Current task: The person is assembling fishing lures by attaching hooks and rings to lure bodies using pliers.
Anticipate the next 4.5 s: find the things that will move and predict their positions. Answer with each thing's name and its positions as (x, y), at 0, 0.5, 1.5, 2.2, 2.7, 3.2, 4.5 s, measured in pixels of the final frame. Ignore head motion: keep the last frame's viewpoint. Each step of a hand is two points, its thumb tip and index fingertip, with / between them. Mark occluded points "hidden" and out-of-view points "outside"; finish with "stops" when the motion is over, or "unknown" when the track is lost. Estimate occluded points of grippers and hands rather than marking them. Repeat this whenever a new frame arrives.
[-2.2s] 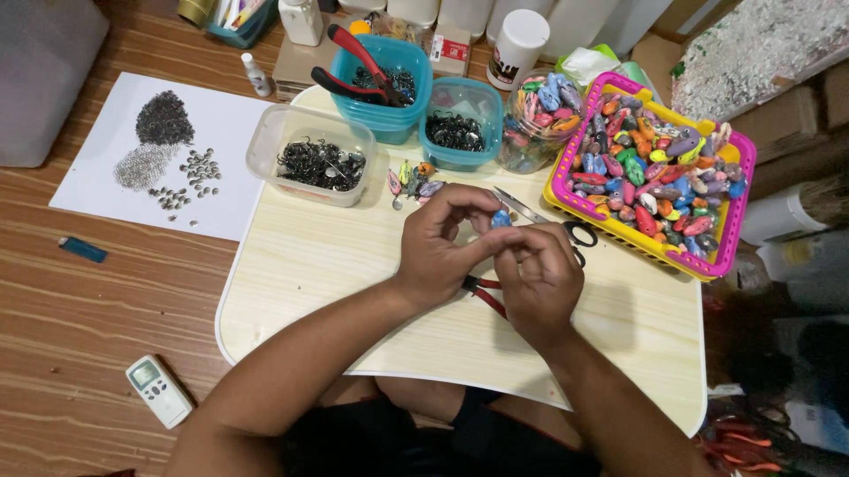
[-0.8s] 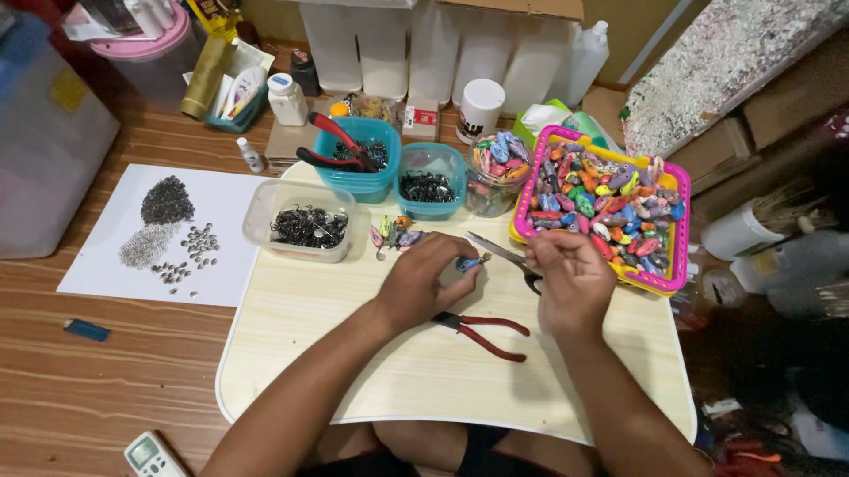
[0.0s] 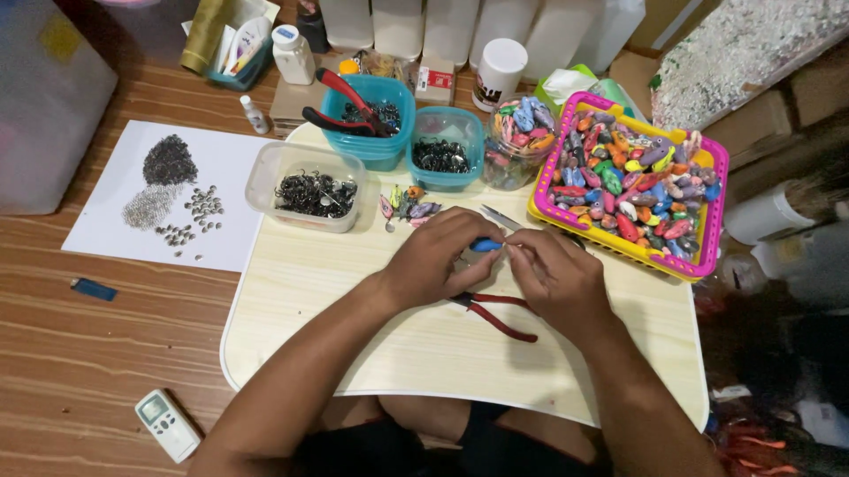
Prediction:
blue fishing lure: (486, 245) (482, 244) (482, 258) (495, 250) (521, 235) (525, 231) (516, 250)
thin threading wire: (504, 246) (507, 245) (511, 269) hidden hidden hidden hidden
left hand: (499, 252)/(502, 238) (496, 250)/(498, 238) (499, 269)/(495, 259) (503, 257)/(508, 240) (496, 247)/(502, 234) (495, 246)/(490, 215) (498, 244)/(504, 235)
right hand: (505, 245)/(505, 240) (518, 244)/(510, 239) (518, 259)/(533, 279) (514, 253)/(513, 248) (529, 240)/(536, 226) (533, 235)/(538, 222) (521, 249)/(524, 236)

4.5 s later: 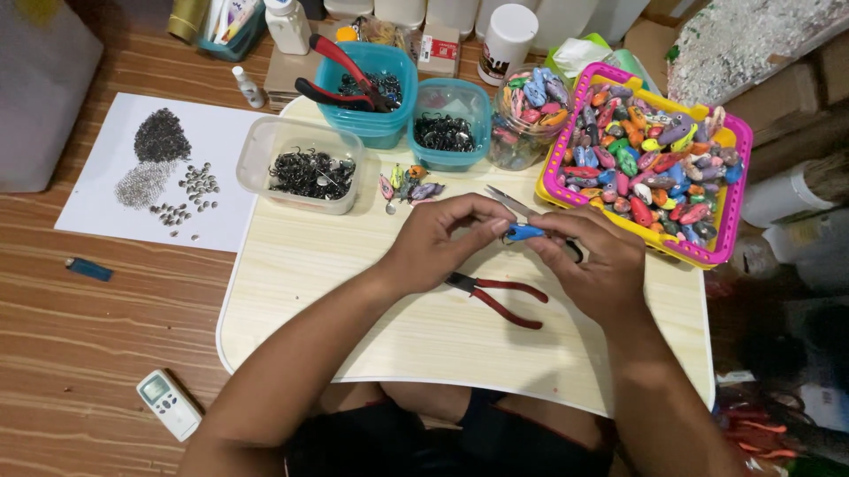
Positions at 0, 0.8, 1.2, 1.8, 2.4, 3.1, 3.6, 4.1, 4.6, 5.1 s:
blue fishing lure: (524, 233) (521, 234) (513, 246) (518, 253) (523, 249) (519, 246) (519, 248) (519, 251) (510, 234) (496, 218)
left hand: (505, 227)/(511, 217) (500, 231)/(507, 215) (507, 233)/(524, 224) (514, 247)/(516, 242) (519, 251)/(520, 235) (513, 248)/(519, 252) (514, 257)/(522, 256) (512, 251)/(518, 255) (516, 245)/(496, 206) (503, 230)/(475, 186)
right hand: (529, 231)/(532, 218) (547, 229)/(548, 221) (535, 234)/(534, 228) (534, 237)/(533, 239) (537, 239)/(537, 235) (538, 240)/(540, 234) (531, 241)/(530, 238) (531, 239)/(532, 233) (536, 228)/(531, 220) (516, 236)/(518, 231)

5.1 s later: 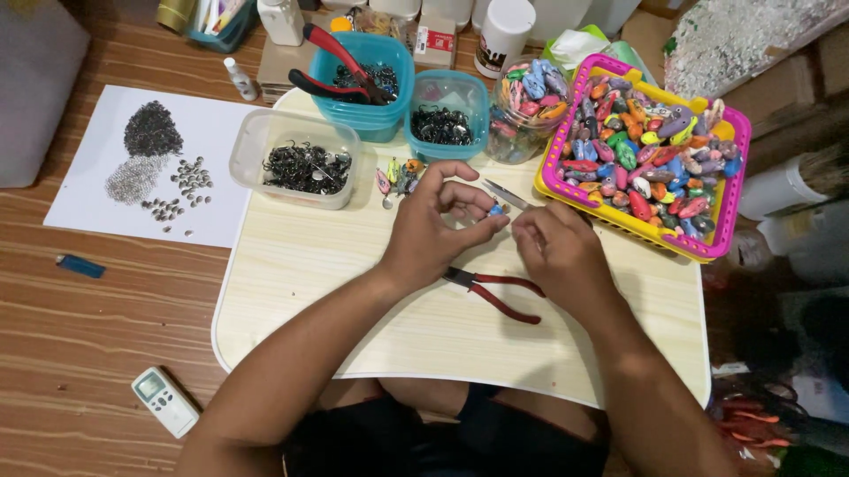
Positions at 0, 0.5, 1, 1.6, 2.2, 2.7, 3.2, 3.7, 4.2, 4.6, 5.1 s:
blue fishing lure: (496, 212) (498, 210) (505, 221) (508, 234) (515, 233) (514, 234) (524, 226) (520, 227) (520, 227) (515, 233) (512, 227)
left hand: (504, 224)/(475, 179) (509, 223)/(479, 176) (508, 223)/(502, 185) (510, 222)/(512, 211) (515, 236)/(530, 216) (517, 245)/(529, 211) (509, 233)/(507, 171) (505, 227)/(508, 174) (502, 227)/(510, 179) (506, 232)/(528, 205) (512, 239)/(521, 213)
right hand: (516, 230)/(517, 225) (514, 252)/(519, 250) (523, 235)/(514, 228) (515, 246)/(521, 228) (531, 249)/(538, 226) (531, 252)/(538, 229) (527, 254)/(548, 238) (520, 256)/(543, 243) (520, 256)/(543, 241) (519, 257)/(540, 238) (520, 250)/(532, 229)

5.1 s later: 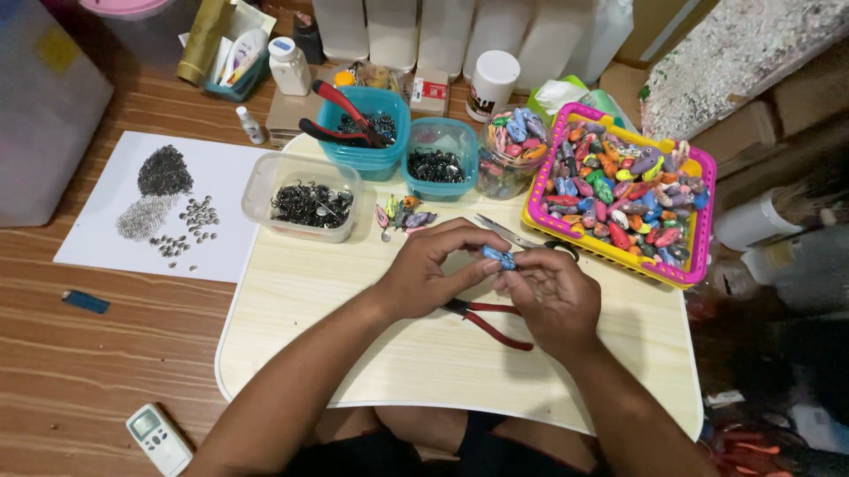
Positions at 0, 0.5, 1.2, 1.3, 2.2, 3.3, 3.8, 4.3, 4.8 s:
blue fishing lure: (499, 257) (500, 259) (500, 258) (499, 258) (503, 254) (478, 239) (473, 234) (478, 238) (479, 244)
red-handled needle-nose pliers: (479, 315) (479, 315) (479, 315) (479, 315) (479, 315) (476, 313) (488, 319) (544, 270) (531, 275)
left hand: (498, 267)/(505, 243) (500, 268)/(511, 249) (501, 266)/(513, 241) (500, 264)/(512, 242) (494, 258)/(508, 229) (489, 259)/(489, 209) (480, 253)/(474, 188) (489, 257)/(495, 229) (485, 266)/(489, 245)
right hand: (509, 278)/(519, 259) (515, 275)/(520, 256) (513, 272)/(519, 253) (512, 272)/(517, 252) (504, 278)/(524, 261) (501, 340)/(500, 303) (517, 342)/(504, 312) (529, 278)/(511, 262) (516, 281)/(499, 262)

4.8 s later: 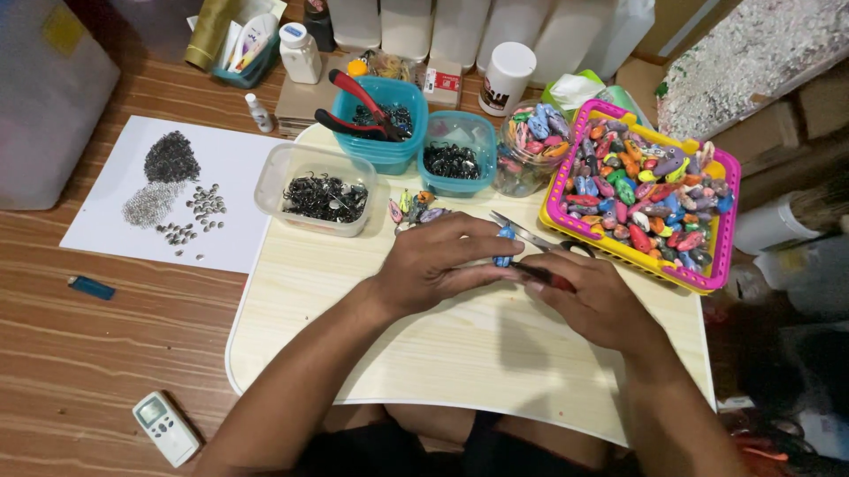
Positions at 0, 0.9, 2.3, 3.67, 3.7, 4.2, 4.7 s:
blue fishing lure: (504, 246) (533, 299) (531, 268) (529, 257) (529, 257) (512, 246) (523, 245)
red-handled needle-nose pliers: (550, 278) hidden (593, 259) (611, 275) (610, 275) (583, 269) (583, 271)
left hand: (509, 268)/(515, 248) (529, 323)/(542, 309) (543, 289)/(558, 261) (529, 268)/(526, 244) (530, 270)/(526, 246) (514, 252)/(526, 232) (526, 262)/(529, 230)
right hand: (534, 284)/(517, 264) (527, 310)/(559, 309) (542, 267)/(533, 262) (541, 268)/(546, 253) (540, 269)/(544, 254) (570, 273)/(560, 255) (573, 283)/(560, 255)

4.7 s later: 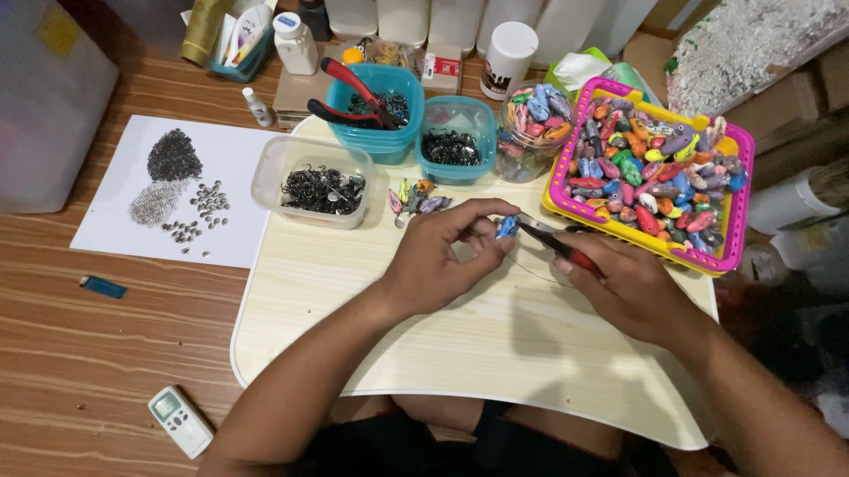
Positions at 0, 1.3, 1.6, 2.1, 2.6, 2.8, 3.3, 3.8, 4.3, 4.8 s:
blue fishing lure: (507, 228) (499, 212) (499, 216) (499, 219) (501, 221) (507, 228) (507, 238) (508, 242) (507, 251) (499, 247)
red-handled needle-nose pliers: (566, 252) (542, 277) (544, 276) (547, 270) (578, 252) (576, 250) (579, 257) (575, 262) (580, 266) (569, 258)
left hand: (510, 245)/(513, 212) (496, 218)/(510, 198) (494, 220)/(509, 199) (491, 223)/(507, 204) (499, 231)/(513, 202) (507, 236)/(522, 207) (508, 248)/(529, 220) (505, 251)/(529, 224) (507, 257)/(531, 235) (501, 255)/(520, 234)
right hand: (563, 265)/(550, 238) (544, 289)/(512, 291) (545, 290)/(514, 295) (540, 311)/(521, 293) (573, 274)/(562, 239) (577, 269)/(559, 232) (578, 275)/(560, 241) (574, 278)/(559, 247) (570, 279)/(555, 248) (566, 269)/(556, 247)

